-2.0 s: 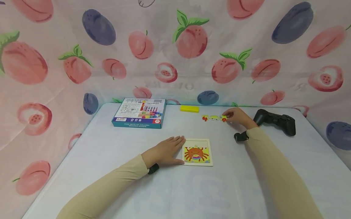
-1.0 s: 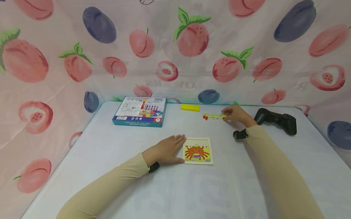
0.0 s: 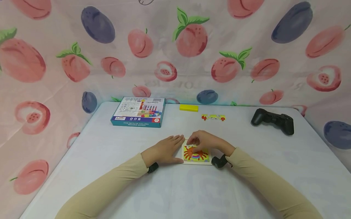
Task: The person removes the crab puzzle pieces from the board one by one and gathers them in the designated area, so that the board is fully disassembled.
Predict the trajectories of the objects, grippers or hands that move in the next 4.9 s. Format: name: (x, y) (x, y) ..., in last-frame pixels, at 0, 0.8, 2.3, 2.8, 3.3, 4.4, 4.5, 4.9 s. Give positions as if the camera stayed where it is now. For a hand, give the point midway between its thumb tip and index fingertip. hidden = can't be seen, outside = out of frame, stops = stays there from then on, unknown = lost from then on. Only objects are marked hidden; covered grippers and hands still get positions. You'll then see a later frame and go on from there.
puzzle piece with crab's left side: (188, 150) (188, 149) (204, 131) (205, 124) stops
right hand: (190, 149) (190, 149) (207, 132) (209, 124) (208, 124) (211, 122) (209, 125) (198, 146)

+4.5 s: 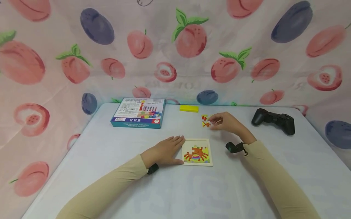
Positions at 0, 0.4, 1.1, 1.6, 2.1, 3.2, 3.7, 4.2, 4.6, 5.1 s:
puzzle piece with orange crab face: (196, 151) (196, 151) (196, 150) (196, 150) (196, 150) (196, 149) (195, 149) (197, 146) (213, 132) (216, 124)
right hand: (209, 126) (198, 147) (197, 150) (198, 149) (197, 150) (198, 150) (198, 150) (200, 146) (216, 134) (219, 125)

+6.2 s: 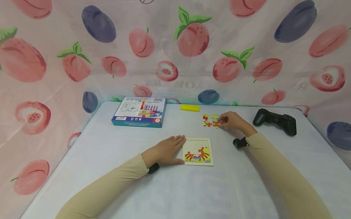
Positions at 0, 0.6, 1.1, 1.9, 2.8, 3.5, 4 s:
right hand: (219, 125) (212, 138) (205, 152) stops

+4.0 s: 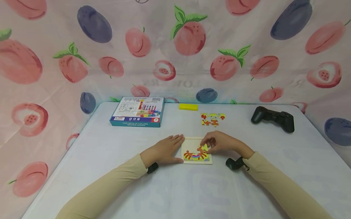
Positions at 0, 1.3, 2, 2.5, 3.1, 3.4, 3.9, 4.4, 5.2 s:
puzzle piece with crab's right side: (203, 149) (226, 124) (224, 122) stops
right hand: (205, 149) (229, 125) (226, 122) (226, 123) (226, 124) (214, 135) (193, 152) (190, 155) (190, 154)

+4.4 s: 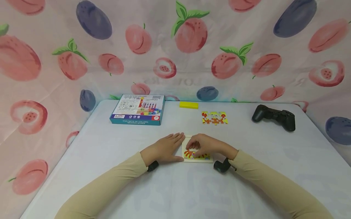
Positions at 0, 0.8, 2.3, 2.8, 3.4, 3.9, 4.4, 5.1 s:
puzzle piece with crab legs: (188, 155) (188, 154) (194, 150) (195, 150) (200, 145) (207, 129) stops
right hand: (191, 153) (191, 152) (195, 148) (198, 151) (204, 145) (211, 131) (210, 130) (201, 148)

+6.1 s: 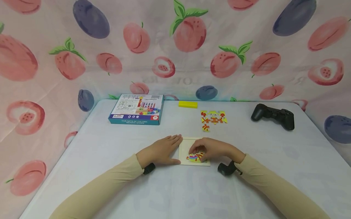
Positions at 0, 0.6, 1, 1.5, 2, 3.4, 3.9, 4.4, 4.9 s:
puzzle piece with rainbow stripes: (192, 158) (193, 157) (192, 157) (192, 156) (207, 142) (215, 128) stops
right hand: (195, 158) (195, 158) (195, 155) (196, 154) (211, 142) (219, 129) (219, 129) (212, 139) (203, 157)

